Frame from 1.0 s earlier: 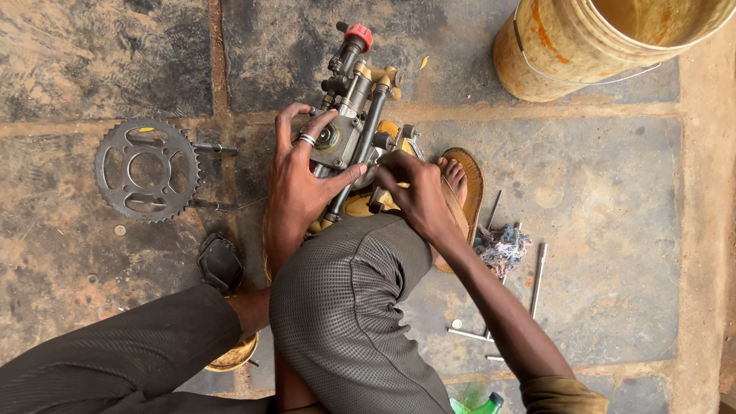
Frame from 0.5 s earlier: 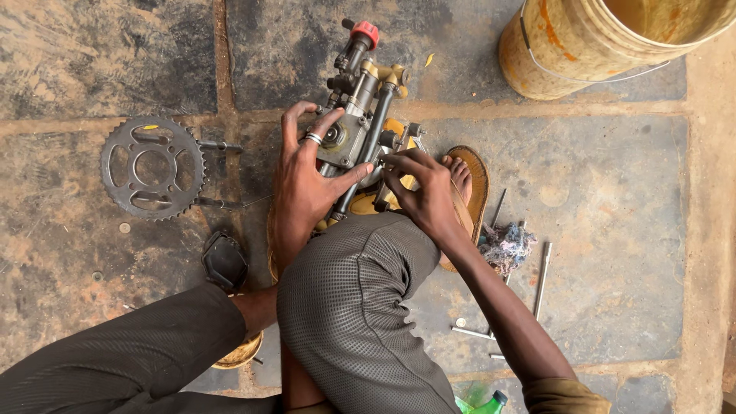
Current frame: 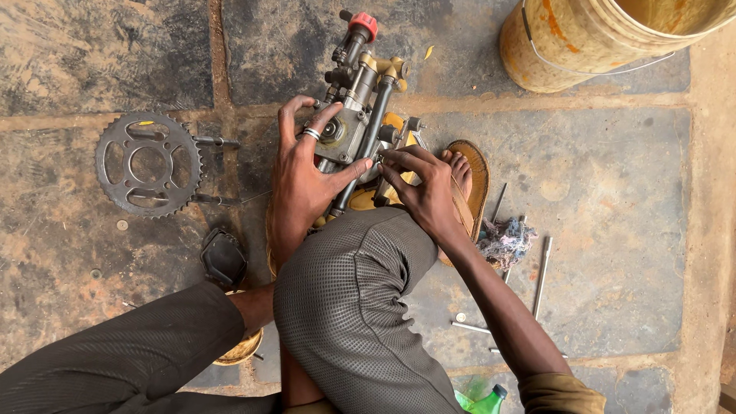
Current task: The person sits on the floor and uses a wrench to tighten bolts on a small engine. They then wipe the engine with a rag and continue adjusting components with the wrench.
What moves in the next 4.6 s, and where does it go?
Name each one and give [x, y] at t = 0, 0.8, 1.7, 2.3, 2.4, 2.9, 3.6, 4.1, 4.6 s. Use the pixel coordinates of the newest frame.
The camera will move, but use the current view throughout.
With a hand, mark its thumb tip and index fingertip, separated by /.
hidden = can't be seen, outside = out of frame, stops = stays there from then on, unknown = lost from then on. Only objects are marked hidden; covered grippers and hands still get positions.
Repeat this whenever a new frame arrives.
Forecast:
right hand: [384, 173]/[384, 154] [404, 170]/[387, 150] [387, 170]/[389, 157] [390, 170]/[390, 162] [389, 165]/[390, 167] [387, 164]/[391, 165] [381, 163]/[392, 164] [381, 157]/[394, 165] [397, 155]/[393, 171]

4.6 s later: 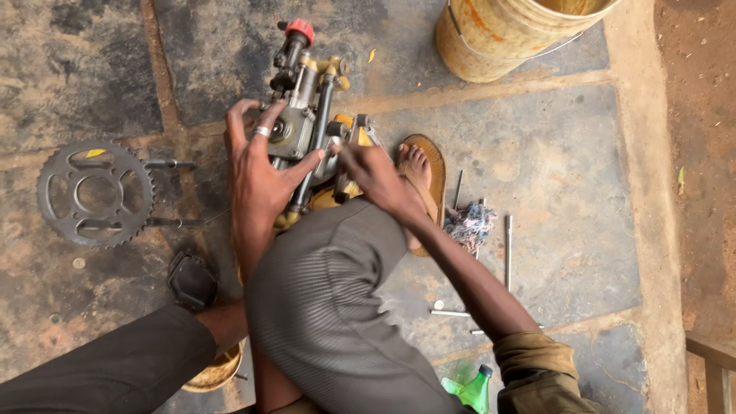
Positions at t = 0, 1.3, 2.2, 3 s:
small engine with pump and red knob: [302, 132] [316, 129] [321, 118] [333, 123]
small metal wrench: hidden hidden [475, 142] [394, 144]
left hand: [322, 155]/[282, 103] [349, 135]/[296, 75] [357, 167]/[314, 79] [367, 162]/[321, 75]
right hand: [348, 148]/[347, 165] [392, 176]/[402, 173] [486, 138]/[494, 135] [396, 144]/[403, 156]

